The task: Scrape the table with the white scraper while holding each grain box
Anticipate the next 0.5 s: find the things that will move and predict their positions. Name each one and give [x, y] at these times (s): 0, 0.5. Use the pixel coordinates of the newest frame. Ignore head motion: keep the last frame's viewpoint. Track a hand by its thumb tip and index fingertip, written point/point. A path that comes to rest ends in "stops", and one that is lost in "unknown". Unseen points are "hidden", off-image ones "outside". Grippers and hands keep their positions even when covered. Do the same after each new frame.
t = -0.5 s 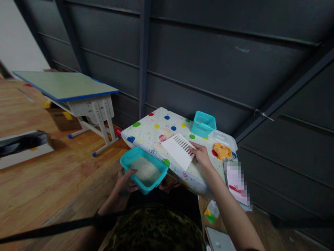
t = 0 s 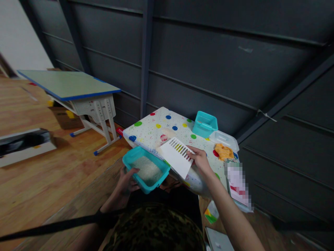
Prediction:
white slotted scraper: [176, 156] [177, 149]
right hand: [186, 152]/[183, 147] [185, 145]/[183, 141]

